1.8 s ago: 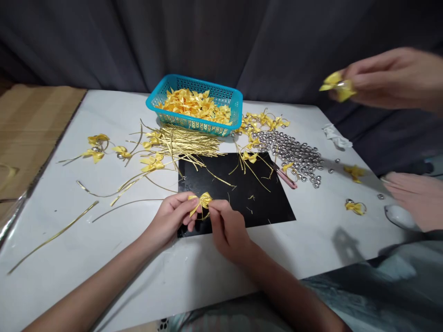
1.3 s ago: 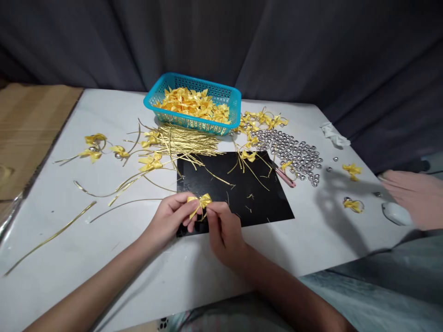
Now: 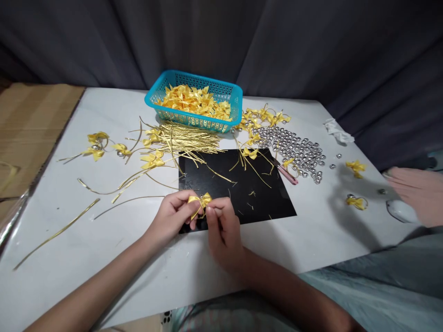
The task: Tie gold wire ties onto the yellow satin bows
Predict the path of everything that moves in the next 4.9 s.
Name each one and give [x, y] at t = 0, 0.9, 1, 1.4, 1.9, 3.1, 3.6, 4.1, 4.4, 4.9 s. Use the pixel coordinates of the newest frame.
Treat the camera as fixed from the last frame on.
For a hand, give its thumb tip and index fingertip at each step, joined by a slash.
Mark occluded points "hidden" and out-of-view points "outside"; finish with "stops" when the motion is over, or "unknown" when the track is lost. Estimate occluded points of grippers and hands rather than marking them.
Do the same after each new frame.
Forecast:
right hand: [209, 211]/[205, 212] [208, 211]/[200, 197] [209, 210]/[199, 199] [207, 210]/[202, 201] [208, 212]/[207, 203] [204, 214]/[195, 212] [205, 215]/[193, 208] [205, 213]/[202, 216] [218, 197]/[213, 191] [198, 188]/[198, 195]

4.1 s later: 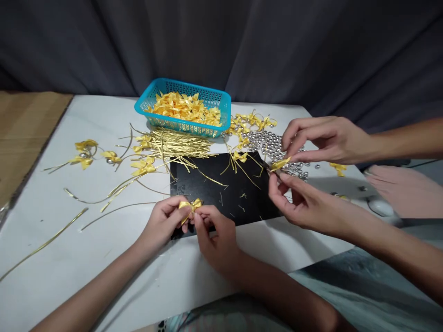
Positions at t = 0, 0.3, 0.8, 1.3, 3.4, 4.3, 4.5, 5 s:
yellow satin bow: [190, 207] [190, 206] [184, 205] [182, 203] [191, 198] stops
thin gold tie strand: hidden [203, 216] [197, 221] [195, 224] [228, 194] hidden hidden hidden
left hand: [191, 205]/[188, 219] [190, 205]/[186, 217] [190, 204]/[185, 215] [190, 203]/[185, 214] [190, 198]/[191, 207] [189, 197]/[188, 214] [190, 198]/[189, 214] [190, 199]/[192, 212]
right hand: [196, 217]/[193, 220] [207, 201]/[202, 195] [187, 193]/[187, 200] [187, 194]/[188, 201] [271, 152]/[266, 152] [203, 204]/[200, 210] stops

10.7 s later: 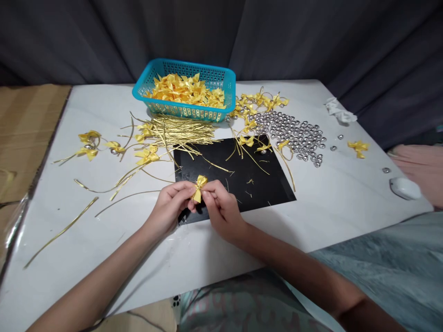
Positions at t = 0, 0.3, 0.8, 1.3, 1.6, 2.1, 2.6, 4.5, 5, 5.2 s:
yellow satin bow: [199, 188] [198, 188] [200, 189] [200, 191] [199, 192] [198, 191] [194, 195] [196, 185] [193, 184] [190, 183]
left hand: [200, 187]/[196, 198] [199, 187]/[195, 197] [197, 190]/[196, 197] [200, 192]/[197, 200] [197, 192]/[193, 201] [197, 191]/[193, 199] [196, 188]/[192, 195] [193, 190]/[191, 194] [191, 188]/[189, 191] [189, 188]/[188, 190]
right hand: [205, 193]/[201, 199] [206, 194]/[203, 201] [207, 194]/[204, 203] [206, 197]/[202, 203] [203, 196]/[202, 201] [202, 195]/[200, 197] [195, 185]/[197, 188] unknown

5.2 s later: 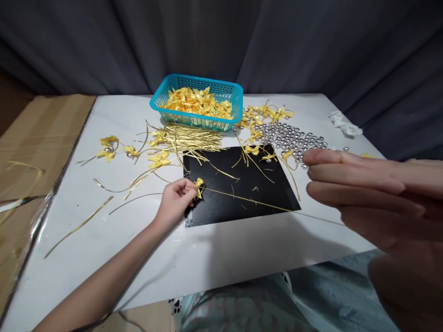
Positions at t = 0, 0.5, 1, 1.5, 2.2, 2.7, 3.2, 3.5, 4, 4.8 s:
yellow satin bow: [199, 187] [202, 191] [203, 193] [203, 186] [204, 188] [204, 189] [204, 185] [209, 188] [209, 190] [204, 186]
thin gold tie strand: hidden [225, 210] [214, 210] [227, 205] [223, 208] [214, 201] [236, 186] hidden hidden [217, 189]
left hand: [197, 191]/[196, 193] [198, 189]/[197, 196] [201, 192]/[201, 199] [200, 187]/[198, 195] [200, 186]/[199, 196] [201, 187]/[199, 198] [202, 184]/[199, 194] [206, 190]/[206, 190] [207, 191]/[207, 192] [201, 185]/[201, 189]

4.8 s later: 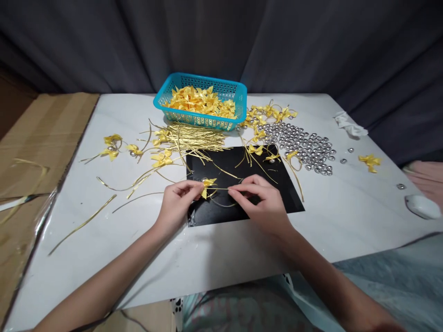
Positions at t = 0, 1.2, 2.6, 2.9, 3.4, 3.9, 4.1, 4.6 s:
yellow satin bow: [207, 186] [216, 197] [213, 191] [212, 191] [208, 189] [204, 182] [204, 183] [206, 193]
thin gold tie strand: [220, 189] [215, 182] hidden hidden hidden [214, 192] [215, 192] hidden
left hand: [204, 185]/[204, 189] [213, 195]/[212, 202] [212, 191]/[211, 195] [211, 189]/[211, 194] [211, 190]/[209, 192] [207, 184]/[205, 186] [208, 184]/[206, 188] [215, 194]/[210, 200]
right hand: [231, 190]/[229, 192] [218, 173]/[222, 176] [209, 197]/[211, 207] [209, 197]/[212, 207] [207, 196]/[207, 204] [223, 198]/[220, 202] [226, 199]/[221, 204] [216, 196]/[213, 199]

